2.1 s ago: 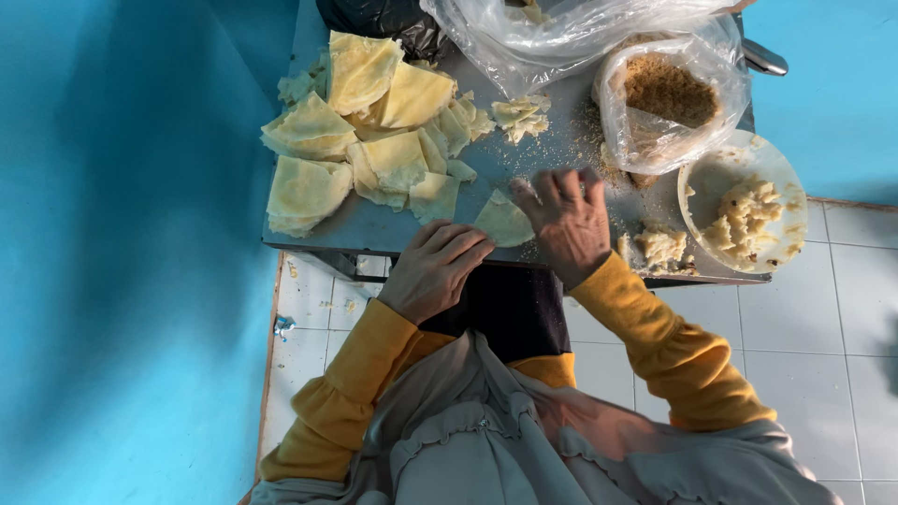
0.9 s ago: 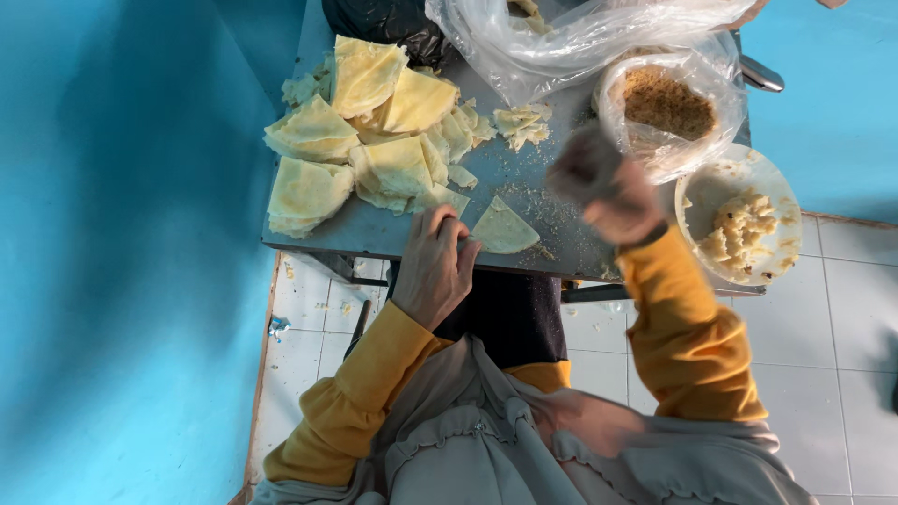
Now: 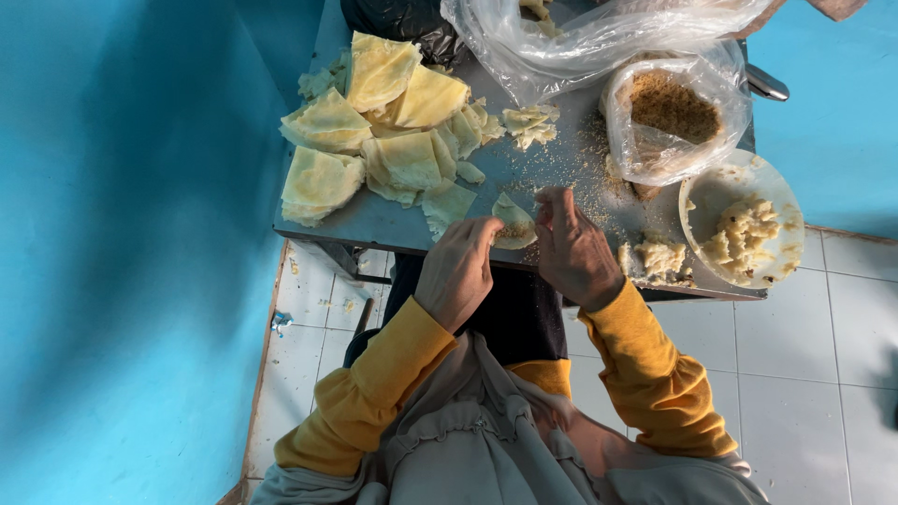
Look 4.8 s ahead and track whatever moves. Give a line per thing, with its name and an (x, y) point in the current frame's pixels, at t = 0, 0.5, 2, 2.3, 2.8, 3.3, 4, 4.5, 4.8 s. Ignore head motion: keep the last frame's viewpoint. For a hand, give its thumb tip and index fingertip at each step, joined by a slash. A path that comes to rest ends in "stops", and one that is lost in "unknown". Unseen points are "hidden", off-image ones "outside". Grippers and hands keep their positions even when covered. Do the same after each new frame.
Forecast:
triangular pastry wrapper: (512, 224) (508, 222) (511, 214) (504, 209) (497, 191) hidden hidden hidden hidden
triangular pastry wrapper: (446, 205) (446, 205) (446, 205) (446, 205) (455, 199) (486, 202) (505, 233) stops
left hand: (488, 243)/(495, 226) (494, 247)/(501, 232) (489, 223)/(490, 209) (492, 242)/(485, 215) (453, 225)/(442, 202) (491, 223)/(486, 224) (483, 267)/(491, 251) (486, 270)/(494, 249) (485, 271)/(501, 253)
right hand: (546, 222)/(545, 194) (527, 245)/(530, 208) (525, 210)/(516, 174) (530, 229)/(512, 190) (514, 183)/(511, 150) (512, 188)/(513, 148) (656, 303)/(632, 260) (657, 289)/(644, 265) (541, 248)/(512, 211)

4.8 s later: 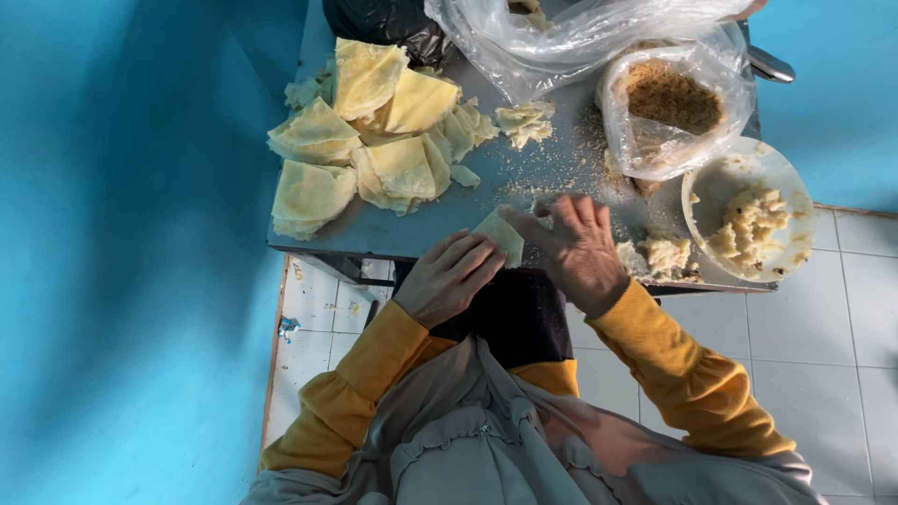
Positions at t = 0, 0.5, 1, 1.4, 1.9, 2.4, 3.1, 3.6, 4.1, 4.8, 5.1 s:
left hand: (485, 274)/(500, 255) (497, 264)/(497, 253) (500, 251)/(496, 238) (500, 277)/(500, 260) (469, 241)/(466, 228) (479, 242)/(470, 240) (490, 243)/(483, 240) (474, 259)/(490, 237) (481, 272)/(497, 242) (485, 244)/(491, 232) (487, 254)/(490, 240)
right hand: (542, 248)/(510, 212) (537, 242)/(523, 227) (536, 246)/(525, 223) (673, 99)/(688, 91) (639, 104)/(664, 58) (512, 239)/(524, 209) (534, 247)/(534, 222) (543, 245)/(535, 212) (530, 246)/(523, 203) (515, 248)/(512, 196) (517, 238)/(521, 198)

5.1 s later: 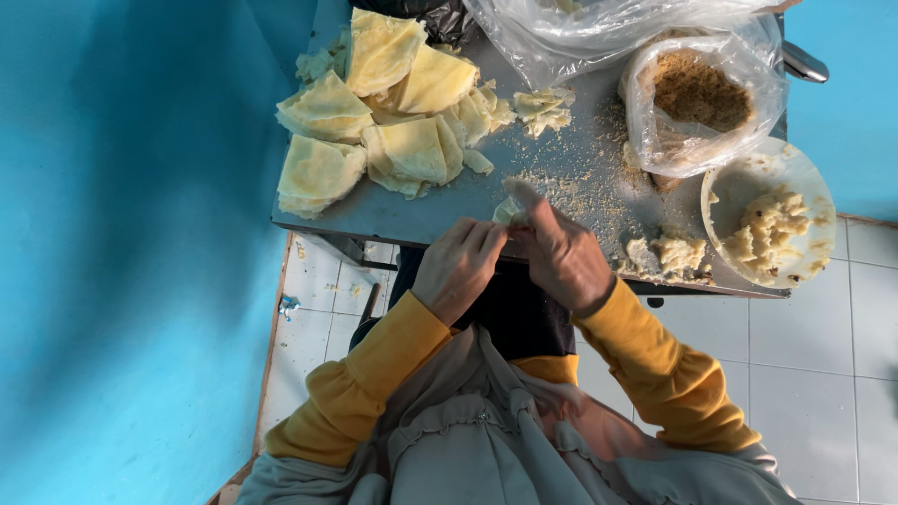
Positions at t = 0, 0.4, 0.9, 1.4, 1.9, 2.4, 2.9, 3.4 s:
triangular pastry wrapper: (509, 216) (504, 216) (509, 212) (511, 212) (509, 212) (512, 195) hidden hidden
left hand: (495, 244)/(500, 230) (493, 222)/(493, 218) (486, 220)/(491, 212) (490, 228)/(493, 213) (511, 248)/(502, 208) (497, 212)/(488, 169) (390, 174)/(400, 150) (401, 184)/(409, 158)
right hand: (527, 229)/(536, 188) (512, 232)/(515, 159) (518, 214)/(539, 168) (522, 220)/(525, 167) (525, 247)/(521, 204) (548, 209)/(530, 146) (597, 18)/outside (426, 149)/(431, 99)

